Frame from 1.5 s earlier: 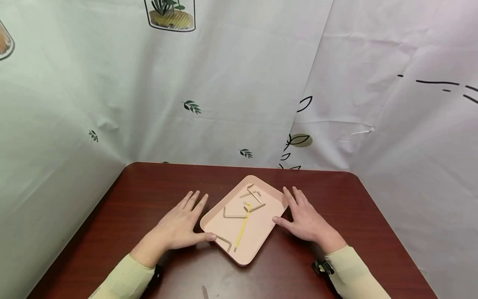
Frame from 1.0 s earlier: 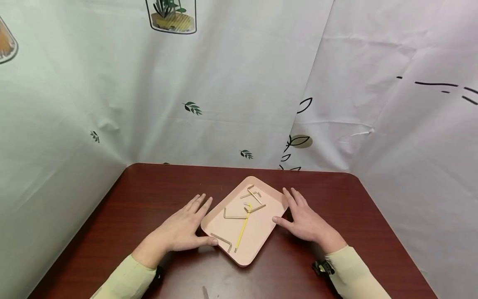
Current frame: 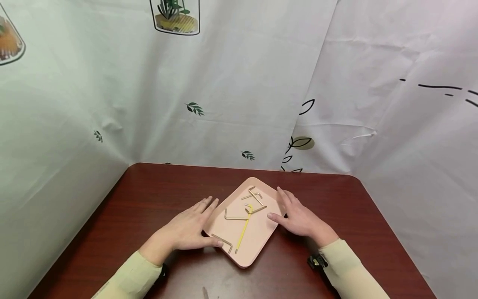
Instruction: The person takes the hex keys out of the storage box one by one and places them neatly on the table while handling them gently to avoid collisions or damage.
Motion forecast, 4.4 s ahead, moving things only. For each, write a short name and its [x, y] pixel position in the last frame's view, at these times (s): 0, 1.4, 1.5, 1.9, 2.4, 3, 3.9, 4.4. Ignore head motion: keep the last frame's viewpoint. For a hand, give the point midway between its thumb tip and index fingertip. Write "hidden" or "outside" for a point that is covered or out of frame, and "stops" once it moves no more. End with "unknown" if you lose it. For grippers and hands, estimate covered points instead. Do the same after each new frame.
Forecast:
right hand: [271, 202] [269, 193] [268, 192] [268, 194] [267, 198] [268, 199] [272, 199] [271, 199]

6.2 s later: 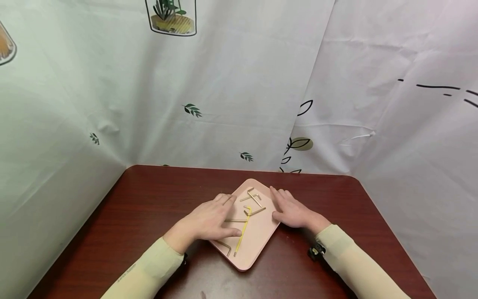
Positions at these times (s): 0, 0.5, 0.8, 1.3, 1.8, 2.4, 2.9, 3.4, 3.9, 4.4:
left hand: [235, 215] [239, 215] [241, 216] [243, 223] [244, 230] [245, 234] [245, 236] [243, 233] [241, 231] [240, 230]

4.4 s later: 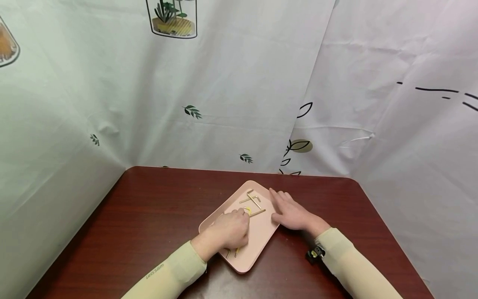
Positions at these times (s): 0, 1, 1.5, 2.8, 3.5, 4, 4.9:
long yellow hex key: [244, 230] [248, 224] [248, 222] [248, 220] [248, 219] [249, 216] [248, 209]
left hand: [239, 232] [240, 230] [241, 228] [239, 228] [239, 226] [239, 224] [234, 219]

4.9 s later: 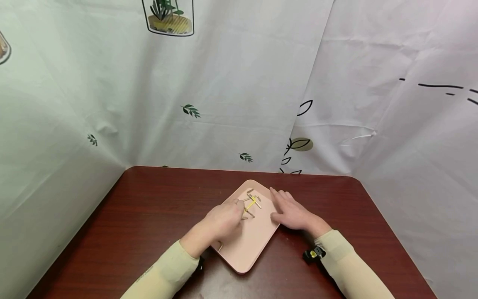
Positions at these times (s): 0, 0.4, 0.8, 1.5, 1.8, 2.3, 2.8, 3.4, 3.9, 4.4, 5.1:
long yellow hex key: [247, 209] [247, 208] [244, 205] [240, 201] [238, 200] [232, 198] [227, 194] [221, 193] [215, 191] [211, 190] [204, 189]
short brass-colored hex key: [249, 213] [250, 226] stops
left hand: [234, 219] [235, 219] [233, 216] [228, 213] [225, 211] [219, 210] [215, 206] [209, 205] [203, 202] [200, 201] [194, 200]

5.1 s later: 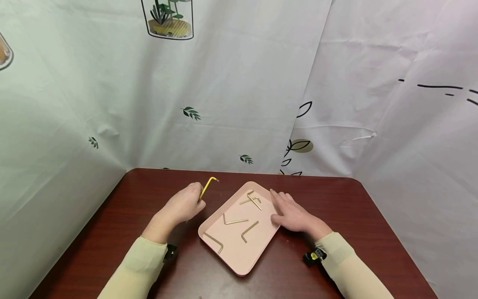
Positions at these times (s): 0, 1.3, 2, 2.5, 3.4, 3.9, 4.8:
long yellow hex key: [204, 191] [199, 194] [198, 198] [199, 201] [200, 205] stops
left hand: [194, 201] [188, 205] [189, 208] [189, 211] stops

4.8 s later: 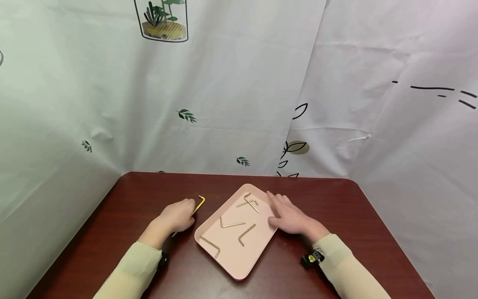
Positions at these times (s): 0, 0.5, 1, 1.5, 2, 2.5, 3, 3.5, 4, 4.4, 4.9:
left hand: [184, 218] [185, 217] [185, 218] [185, 218] [184, 219] [187, 214] [192, 210] [198, 211] [208, 209] [214, 210] [218, 213]

